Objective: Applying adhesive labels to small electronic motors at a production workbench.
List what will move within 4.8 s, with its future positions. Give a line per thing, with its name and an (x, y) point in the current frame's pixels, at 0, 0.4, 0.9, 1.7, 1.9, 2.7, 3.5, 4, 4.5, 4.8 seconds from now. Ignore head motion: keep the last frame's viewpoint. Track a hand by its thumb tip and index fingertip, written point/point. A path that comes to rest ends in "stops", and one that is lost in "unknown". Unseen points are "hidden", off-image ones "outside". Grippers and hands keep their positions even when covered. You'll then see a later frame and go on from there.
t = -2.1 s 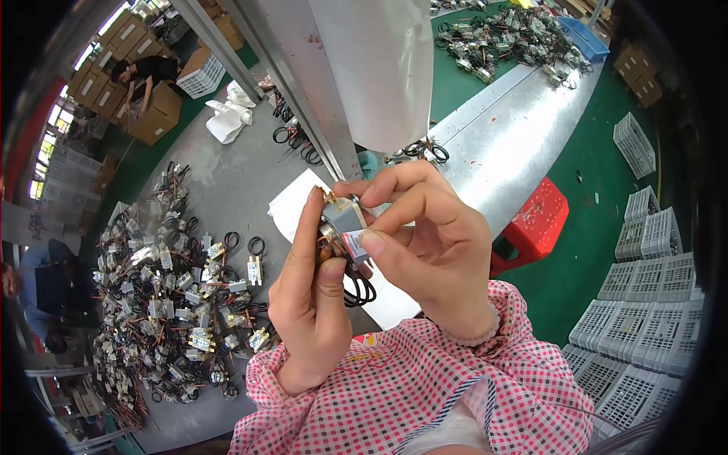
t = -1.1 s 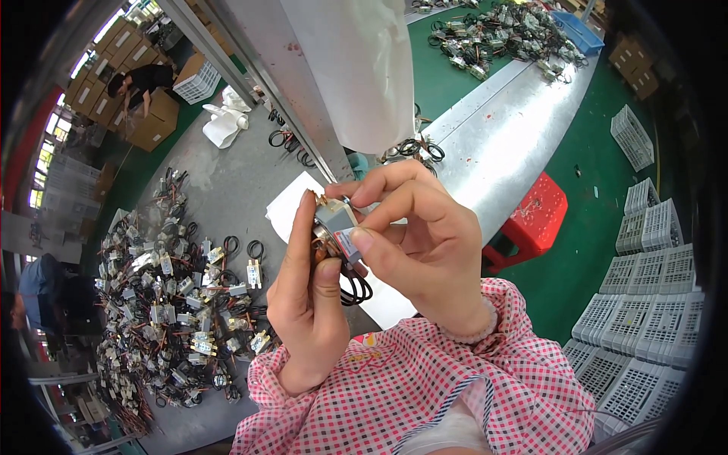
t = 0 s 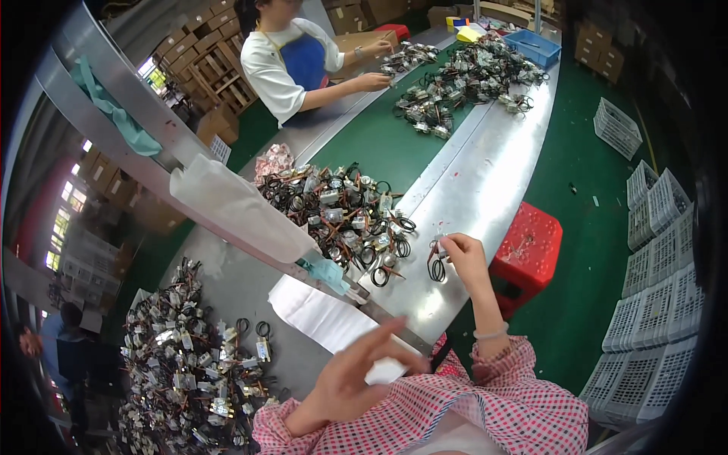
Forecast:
small metal motor with coiled black wire: (438, 251) (418, 235) (410, 243) stops
long white label backing strip: (326, 321) (326, 321) (326, 321) (322, 313) (314, 312) (313, 316) (310, 312) (314, 313) stops
left hand: (397, 376)/(401, 321) outside/(435, 429) (340, 442)/(415, 417) (341, 347)/(331, 337) (338, 334)/(325, 323) (357, 333)/(353, 325) (363, 327)/(357, 327) (369, 330)/(363, 321) (365, 329)/(358, 330) (359, 326)/(350, 333)
right hand: (441, 241)/(436, 242) (414, 233)/(422, 229) (423, 256)/(426, 244) (388, 331)/(387, 312) (377, 318)/(377, 299) (376, 331)/(375, 320) stops

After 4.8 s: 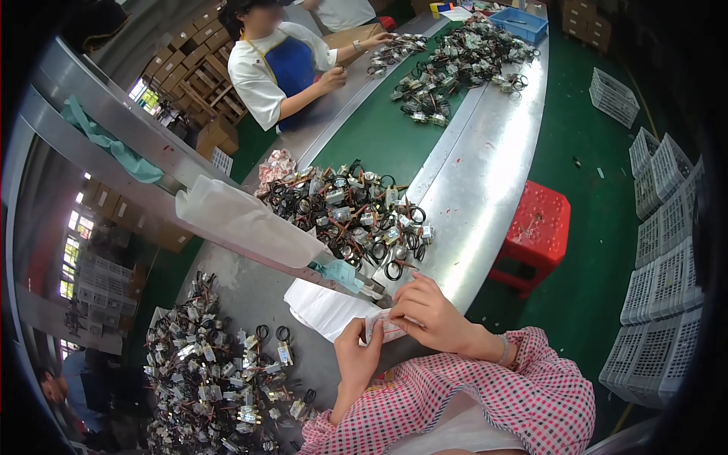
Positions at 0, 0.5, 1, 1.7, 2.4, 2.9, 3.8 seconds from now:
small red and white adhesive label: hidden (399, 254) (393, 235) (409, 236) (405, 236) hidden hidden
left hand: (379, 322)/(371, 329) (366, 323)/(357, 338) (345, 324)/(348, 328) (359, 325)/(345, 323) (361, 324)/(351, 326) (372, 320)/(364, 320) (377, 314)/(368, 314)
right hand: (398, 321)/(394, 314) (404, 308)/(403, 267) (395, 307)/(399, 241) (394, 306)/(411, 239) (390, 309)/(406, 239) (402, 307)/(385, 293) (409, 303)/(389, 302)

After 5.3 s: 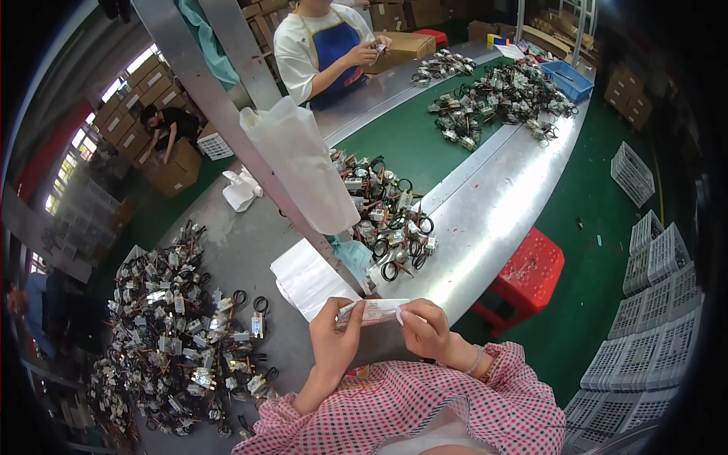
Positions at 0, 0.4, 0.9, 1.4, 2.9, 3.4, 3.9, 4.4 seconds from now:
long white label backing strip: (322, 288) (343, 302) (323, 279) stops
small red and white adhesive label: hidden hidden (436, 297) (470, 277) (435, 279) (424, 276) (416, 272) (411, 269)
small red and white adhesive label: hidden hidden (430, 267) (471, 254) (451, 237) (438, 243) (434, 240) (430, 237)
small red and white adhesive label: hidden hidden (434, 241) (479, 234) (476, 192) (461, 199) (464, 199) (463, 193)
small red and white adhesive label: hidden (441, 211) (445, 222) (497, 218) (508, 165) (486, 177) stops
left hand: (360, 302)/(351, 308) (369, 324)/(361, 324) (218, 321)/(215, 320) (182, 296)/(170, 295) (394, 280)/(384, 215) (385, 275)/(390, 232) (378, 269)/(383, 230) (373, 266)/(381, 227)
right hand: (399, 316)/(398, 311) (409, 272)/(442, 219) (434, 276)/(449, 224) (470, 276)/(490, 223) (452, 277)/(505, 176) (438, 281)/(483, 185) (428, 274)/(487, 188) (424, 270)/(489, 184)

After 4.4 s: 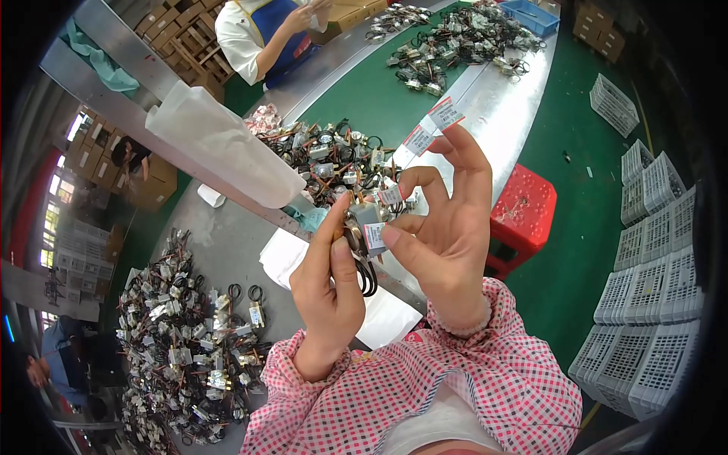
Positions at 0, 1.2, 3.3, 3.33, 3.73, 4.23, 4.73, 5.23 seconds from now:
small metal motor with coiled black wire: (364, 232) (361, 233) (356, 232) (357, 232) (361, 226) (355, 236) (357, 240) (172, 216)
small red and white adhesive label: (390, 196) (382, 199) hidden hidden hidden hidden hidden (466, 190)
small red and white adhesive label: (419, 140) (410, 141) hidden hidden hidden hidden hidden (499, 172)
small red and white adhesive label: (445, 114) (438, 113) (437, 147) (437, 153) (441, 188) (442, 162) (417, 158) (524, 166)
left hand: (337, 238)/(337, 196) (336, 240)/(334, 198) (330, 240)/(328, 199) (330, 240)/(329, 199) (336, 236)/(336, 200) (330, 239)/(327, 202) (333, 248)/(331, 213) (177, 206)/(154, 202)
right hand: (391, 233)/(448, 125) (387, 231)/(440, 123) (382, 235)/(454, 155) (382, 235)/(454, 159) (391, 225)/(450, 192) (382, 223)/(450, 166) (360, 248)/(430, 165) (479, 197)/(520, 171)

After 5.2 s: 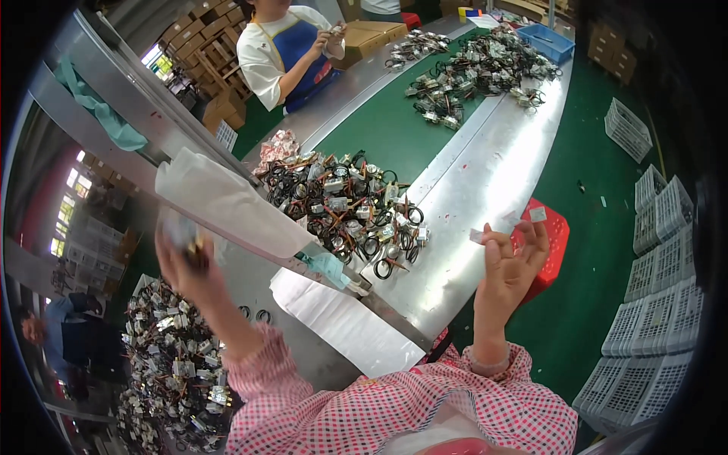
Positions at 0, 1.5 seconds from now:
small red and white adhesive label: (477, 237) (410, 263)
small red and white adhesive label: (511, 220) (431, 238)
small red and white adhesive label: (537, 214) (456, 221)
left hand: (191, 233)/(168, 226) (287, 384)/(274, 368)
right hand: (489, 244)/(533, 218) (413, 269)/(456, 224)

